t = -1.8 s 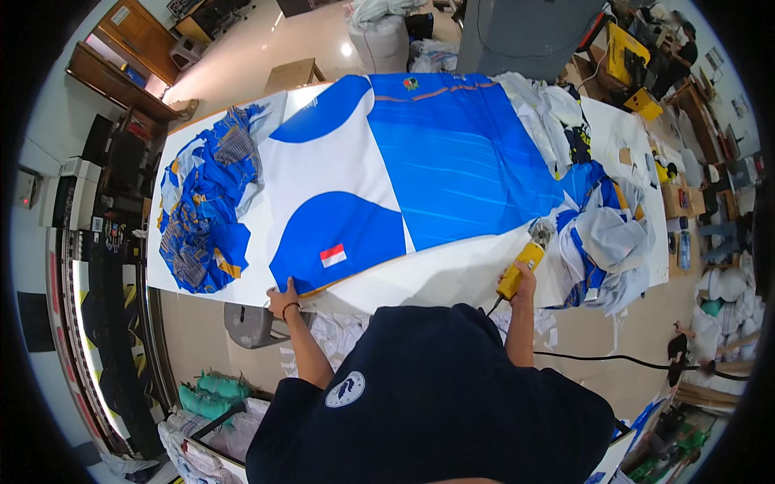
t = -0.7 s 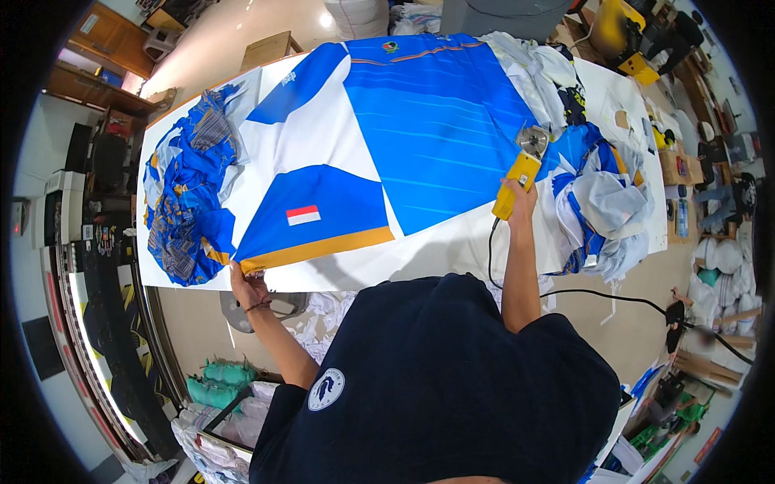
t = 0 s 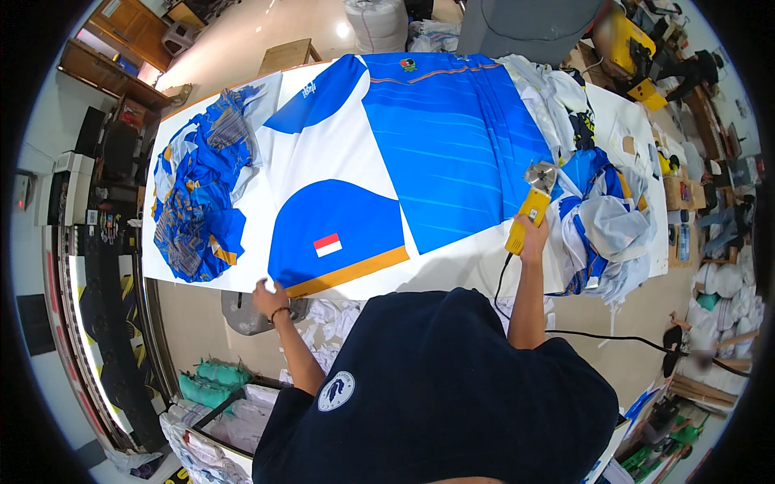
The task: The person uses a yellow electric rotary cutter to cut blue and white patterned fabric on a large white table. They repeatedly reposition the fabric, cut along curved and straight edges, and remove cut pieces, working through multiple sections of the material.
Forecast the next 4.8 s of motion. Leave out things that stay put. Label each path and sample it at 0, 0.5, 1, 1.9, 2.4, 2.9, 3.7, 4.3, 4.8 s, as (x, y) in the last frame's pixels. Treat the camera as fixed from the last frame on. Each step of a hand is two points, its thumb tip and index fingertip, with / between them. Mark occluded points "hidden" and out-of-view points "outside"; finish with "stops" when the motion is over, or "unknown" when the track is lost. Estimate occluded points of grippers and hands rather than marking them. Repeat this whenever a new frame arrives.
yellow electric rotary cutter: (533, 207) (503, 211) (522, 229) (494, 313) (493, 304) (489, 289) (469, 243) (444, 193) (421, 152)
blue jersey front panel: (451, 145) (451, 150) (456, 162) (435, 148) stops
blue sleeve piece with white logo: (320, 96) (313, 101) (319, 122) stops
blue sleeve piece with red-white flag: (335, 236) (341, 238) (386, 258) stops
left hand: (278, 283)/(264, 280) (348, 271)/(311, 241) (371, 281)/(340, 249) (358, 267)/(338, 234) (333, 263)/(311, 239) (304, 263)/(281, 245) stops
right hand: (519, 215)/(525, 208) (489, 225)/(497, 208) (509, 245)/(522, 234) (490, 333)/(512, 310) (489, 324)/(510, 299) (485, 310)/(505, 284) (468, 265)/(484, 239) (447, 216)/(461, 189) (422, 171)/(437, 149)

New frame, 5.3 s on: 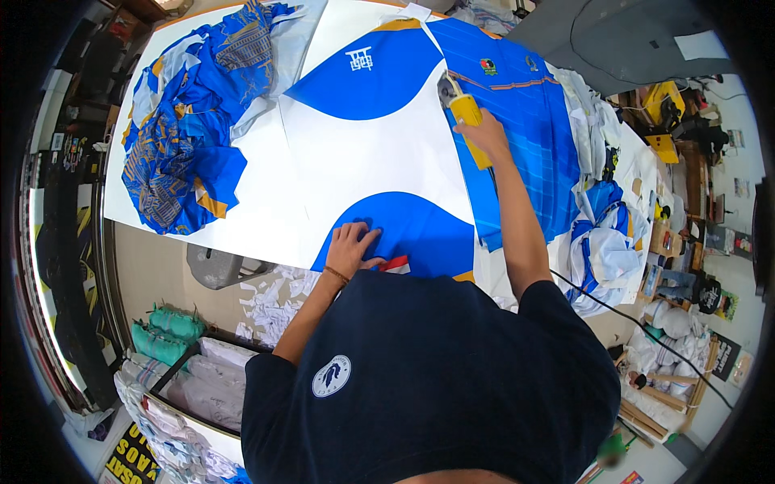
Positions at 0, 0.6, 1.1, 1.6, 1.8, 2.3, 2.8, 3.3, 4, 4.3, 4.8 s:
yellow electric rotary cutter: (464, 109) (516, 200) (531, 241) (492, 258) (490, 260) (467, 232) (465, 216) (473, 196) (456, 147) (439, 130) (414, 111)
blue sleeve piece with white logo: (367, 70) (368, 82) (372, 188) (369, 193) (367, 192) stops
blue sleeve piece with red-white flag: (406, 236) (366, 200) (414, 253) (423, 259) (406, 259) (399, 250) (401, 250) (400, 251) stops
left hand: (379, 251)/(374, 234) (348, 185)/(332, 170) (380, 201)/(361, 169) (436, 254)/(435, 235) (416, 236)/(410, 228) (390, 232)/(381, 225) (388, 237)/(380, 232) (386, 238)/(378, 232) (384, 244)/(377, 239) stops
right hand: (457, 130)/(474, 119) (502, 206)/(512, 200) (517, 250)/(529, 244) (481, 275)/(500, 262) (478, 279)/(500, 266) (458, 253)/(481, 241) (456, 239)/(480, 226) (470, 219)/(488, 202) (466, 171)/(473, 141) (453, 154)/(456, 122) (426, 136)/(432, 108)

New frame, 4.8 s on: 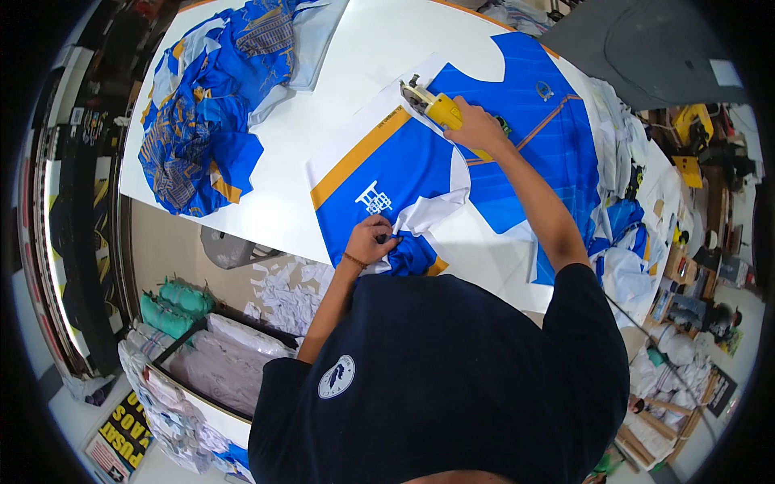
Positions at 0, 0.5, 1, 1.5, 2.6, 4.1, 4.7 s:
yellow electric rotary cutter: (438, 109) (515, 236) (494, 291) (456, 266) (478, 268) (565, 200) (545, 223)
blue jersey front panel: (533, 145) (533, 145) (533, 145) (533, 145) (508, 157) (195, 158) (195, 158)
blue sleeve piece with white logo: (380, 184) (336, 159) (329, 169) (329, 169) (329, 169) (358, 194) (477, 229)
blue sleeve piece with red-white flag: (413, 255) (362, 219) (374, 232) (374, 232) (374, 232) (449, 244) (352, 241)
left hand: (398, 241)/(390, 236) (334, 190)/(325, 179) outside outside (451, 72)/(455, 80) (452, 231)/(450, 225) (347, 123)/(347, 92)
right hand: (449, 136)/(458, 108) (507, 255)/(516, 239) (490, 299)/(499, 290) (451, 289)/(465, 275) (469, 290)/(471, 279) (526, 213)/(546, 200) (588, 169)/(583, 161)

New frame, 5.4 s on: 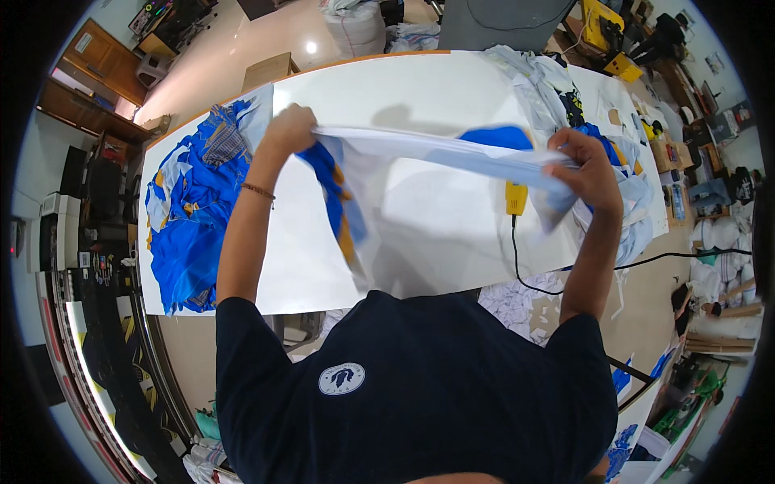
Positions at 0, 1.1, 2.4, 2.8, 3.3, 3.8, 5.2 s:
yellow electric rotary cutter: (516, 196) (516, 196) (502, 211) (498, 235) (496, 236) (488, 232) (425, 164)
blue sleeve piece with white logo: (484, 150) (435, 213) (361, 228) stops
blue sleeve piece with red-white flag: (333, 200) (405, 76) (384, 80) stops
left hand: (306, 130)/(310, 122) (373, 93)/(360, 84) (386, 277)/(335, 266) (338, 263)/(309, 253) (310, 249)/(286, 243) (346, 304)/(328, 309) (387, 349)/(387, 353)
right hand: (548, 158)/(550, 148) (402, 281)/(393, 263) (502, 230)/(510, 208) (506, 255)/(507, 228) (503, 256)/(503, 227) (497, 251)/(496, 222) (440, 182)/(431, 153)

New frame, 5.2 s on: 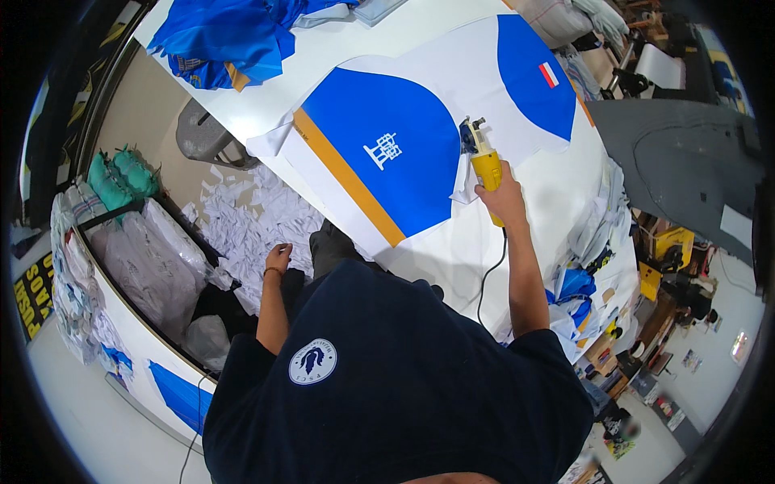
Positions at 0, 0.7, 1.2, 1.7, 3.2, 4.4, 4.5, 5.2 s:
yellow electric rotary cutter: (484, 165) (469, 103) (434, 73) (380, 60) (487, 302) (478, 227) (478, 225) (487, 172)
blue sleeve piece with white logo: (381, 150) (381, 150) (381, 150) (381, 150) (427, 165) (381, 160) stops
left hand: (292, 244)/(288, 245) (290, 254)/(285, 255) (302, 260)/(300, 263) (299, 258)/(296, 259) (368, 193)/(380, 144) (347, 181)/(325, 147) stops
right hand: (477, 188)/(497, 163) (482, 127)/(480, 95) (453, 93)/(441, 63) (399, 80)/(390, 50) (470, 308)/(483, 303) (465, 247)/(487, 236) (465, 245)/(489, 233) (474, 193)/(498, 184)

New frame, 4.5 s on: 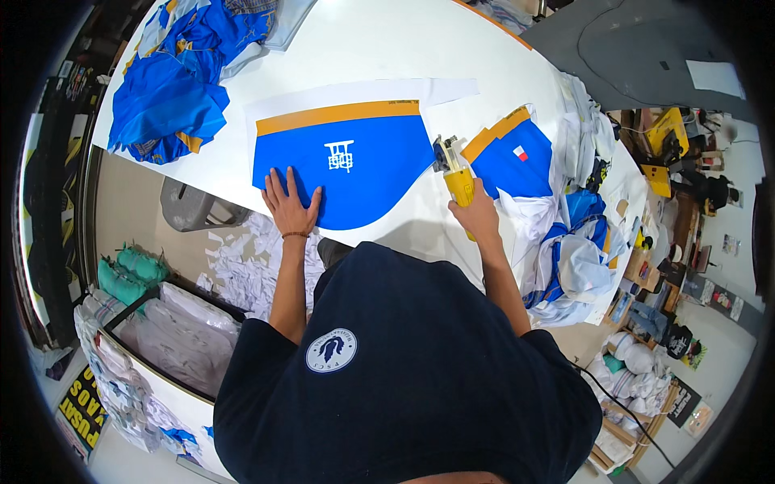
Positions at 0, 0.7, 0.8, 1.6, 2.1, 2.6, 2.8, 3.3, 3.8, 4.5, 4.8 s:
yellow electric rotary cutter: (458, 181) (444, 129) (442, 124) (448, 187) (445, 229) (438, 200) (434, 185) (412, 122) (382, 50) (443, 179) (453, 242)
blue sleeve piece with white logo: (341, 160) (341, 160) (341, 160) (305, 136) (333, 130) (332, 133) (332, 133) (332, 133) (332, 133) (276, 136) (315, 147)
left hand: (320, 189)/(288, 167) (318, 185)/(289, 164) (318, 185)/(289, 164) (365, 123)/(347, 94) (335, 177)/(311, 152) (328, 186)/(301, 165) (328, 186)/(302, 165) (330, 189)/(304, 167) (334, 192)/(308, 170) (330, 128)/(315, 103) (361, 160)/(352, 131)
right hand: (452, 204)/(471, 186) (439, 152)/(460, 136) (438, 146)/(460, 130) (447, 212)/(464, 192) (442, 252)/(460, 234) (438, 226)/(455, 206) (433, 211)/(451, 190) (410, 148)/(429, 126) (379, 73)/(399, 56) (434, 200)/(450, 182) (450, 262)/(467, 243)

